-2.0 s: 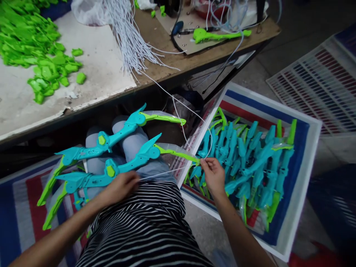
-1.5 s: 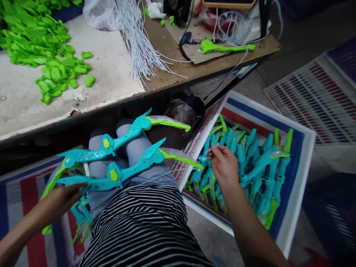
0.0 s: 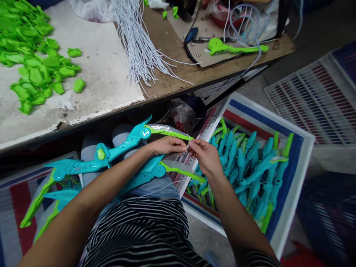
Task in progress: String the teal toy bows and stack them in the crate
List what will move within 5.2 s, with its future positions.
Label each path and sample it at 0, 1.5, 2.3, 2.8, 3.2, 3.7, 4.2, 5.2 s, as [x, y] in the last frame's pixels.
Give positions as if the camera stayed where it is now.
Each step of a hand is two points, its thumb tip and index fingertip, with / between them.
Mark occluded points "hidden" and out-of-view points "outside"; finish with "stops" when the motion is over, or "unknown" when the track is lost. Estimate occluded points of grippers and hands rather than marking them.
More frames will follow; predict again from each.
teal and green toy bow: [101, 157] [102, 157] [114, 151] [117, 143] [119, 136] [116, 137] [116, 136] [71, 166]
white bowstring: [185, 154] [176, 129] [109, 169] [125, 156] [88, 168] [90, 162] [90, 162] [86, 164]
left hand: [190, 151]/[186, 153] [190, 145]/[186, 147] outside outside/[27, 205] outside outside outside outside
right hand: [187, 142]/[188, 143] [187, 142]/[188, 139] [172, 136]/[174, 126] unknown

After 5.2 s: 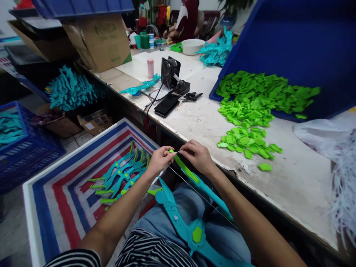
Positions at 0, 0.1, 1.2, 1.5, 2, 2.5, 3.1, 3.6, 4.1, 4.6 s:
teal and green toy bow: [227, 212] [226, 211] [226, 203] [229, 207] [233, 211] [235, 217] [232, 216] [223, 214] stops
teal and green toy bow: [196, 237] [196, 237] [196, 237] [196, 237] [196, 237] [196, 237] [196, 237] [186, 234] [199, 266] outside
white bowstring: [214, 208] [211, 206] [215, 204] [218, 207] [223, 212] [235, 228] [231, 248] [201, 229] stops
white bowstring: hidden hidden hidden hidden hidden hidden hidden outside [165, 264] [172, 262]
left hand: [179, 152]/[175, 151] [178, 151]/[174, 151] [171, 147]/[173, 148] [177, 149]/[176, 152] [173, 150]/[172, 152] [174, 156]/[176, 156] [170, 159]/[173, 157] [136, 229]/[136, 225] [142, 220]/[136, 232] [149, 207]/[153, 206]
right hand: [179, 149]/[179, 151] [179, 150]/[179, 154] [176, 153]/[174, 154] [177, 149]/[174, 149] [174, 153]/[171, 151] [177, 154]/[173, 155] [177, 157]/[174, 158] [145, 197]/[142, 183] [150, 199]/[147, 186] [160, 204]/[157, 190]

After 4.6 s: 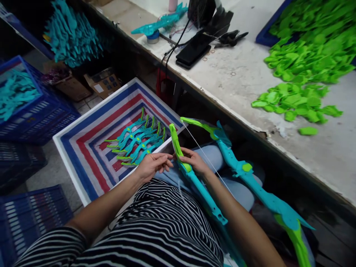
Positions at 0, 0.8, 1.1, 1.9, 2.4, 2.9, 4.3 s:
teal and green toy bow: [219, 217] [224, 219] [220, 215] [219, 215] [218, 215] [218, 213] [232, 223]
white bowstring: [185, 200] [189, 201] [191, 198] [191, 191] [195, 192] [197, 194] [217, 204]
left hand: [170, 157]/[172, 159] [177, 162]/[174, 166] [171, 136]/[167, 139] [174, 127]/[169, 132] [178, 126]/[173, 125] [178, 126]/[174, 126] [190, 114]/[181, 120]
right hand: [178, 158]/[174, 148] [180, 159]/[176, 147] [179, 158]/[175, 148] [179, 157]/[175, 148] [178, 157]/[174, 148] [176, 125]/[172, 123] [186, 117]/[178, 113]

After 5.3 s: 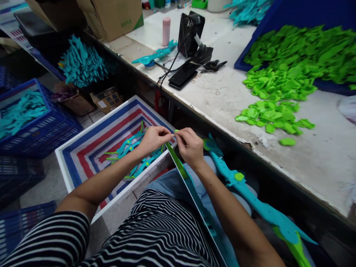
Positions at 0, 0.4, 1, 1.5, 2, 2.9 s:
teal and green toy bow: [238, 180] [238, 180] [241, 186] [224, 199] [173, 177] [129, 142]
teal and green toy bow: [214, 230] [209, 229] [209, 223] [210, 203] [167, 186] [127, 146]
white bowstring: [210, 185] [210, 185] [210, 185] [258, 197] [221, 177] [123, 133]
white bowstring: [200, 215] [188, 216] [179, 223] [241, 193] [217, 191] [122, 137]
left hand: [173, 135]/[172, 139] [172, 141]/[172, 144] [187, 206]/[197, 206] [204, 187]/[212, 178] [159, 172]/[169, 165] [122, 147]/[121, 145]
right hand: [176, 134]/[172, 137] [175, 140]/[170, 142] [234, 184]/[233, 173] [228, 201]/[222, 196] [238, 159]/[235, 156] [156, 116]/[158, 110]

